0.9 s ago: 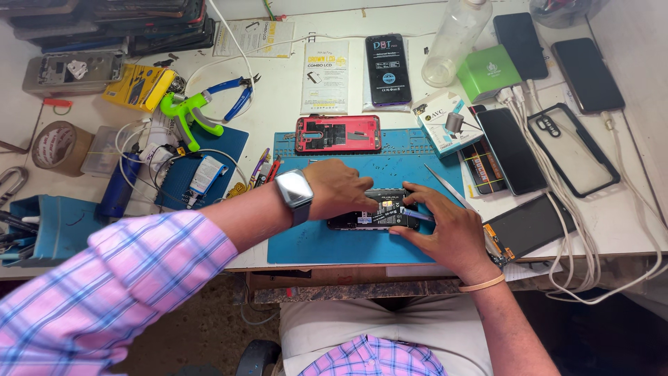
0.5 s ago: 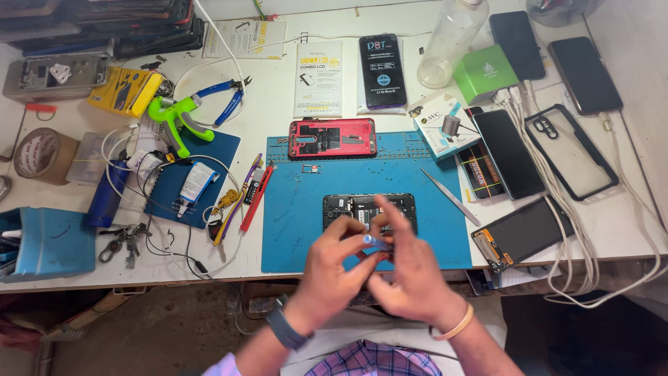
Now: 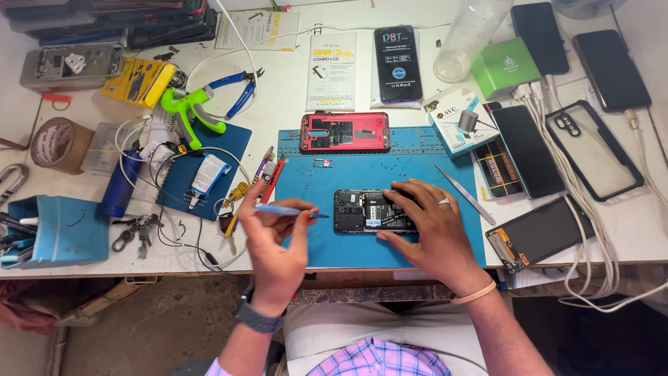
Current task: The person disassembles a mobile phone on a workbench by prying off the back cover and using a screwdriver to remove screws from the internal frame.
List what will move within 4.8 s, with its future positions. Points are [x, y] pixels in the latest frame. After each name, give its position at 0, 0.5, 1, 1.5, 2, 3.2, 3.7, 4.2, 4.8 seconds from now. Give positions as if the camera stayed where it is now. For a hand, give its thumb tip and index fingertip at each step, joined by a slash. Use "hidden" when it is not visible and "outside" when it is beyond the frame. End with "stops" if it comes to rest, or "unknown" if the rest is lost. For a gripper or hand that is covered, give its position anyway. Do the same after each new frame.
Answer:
blue plastic pry tool: [287, 211] [325, 193] [328, 194] [331, 194] [334, 194] [338, 193] [341, 192] [334, 196] [339, 191]
left hand: [307, 216]/[270, 186] [336, 202]/[318, 167] [344, 207]/[352, 177] [343, 206]/[349, 182] [348, 195]/[338, 175] [353, 193]/[346, 167] [349, 201]/[348, 173] [356, 195]/[337, 175] [351, 198]/[343, 173]
right hand: [381, 236]/[387, 194] [378, 236]/[388, 190] [377, 236]/[388, 189] [376, 236]/[386, 190] [373, 239]/[384, 192] [407, 245]/[434, 189] [407, 246]/[433, 189] stops

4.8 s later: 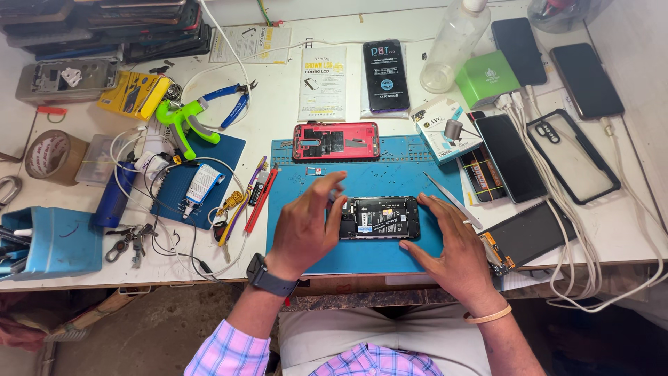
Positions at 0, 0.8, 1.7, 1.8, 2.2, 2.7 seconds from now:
blue plastic pry tool: [334, 194] [300, 204] [434, 227] [437, 219] [427, 219] [427, 218]
left hand: [346, 202]/[338, 176] [313, 197]/[264, 166] [351, 252]/[364, 225] [337, 248]/[353, 219] [341, 246]/[359, 219] [341, 242]/[353, 212]
right hand: [402, 248]/[424, 196] [390, 197]/[391, 193] [417, 233]/[420, 211] [410, 228]/[425, 197] [401, 226]/[419, 195] [399, 228]/[419, 197]

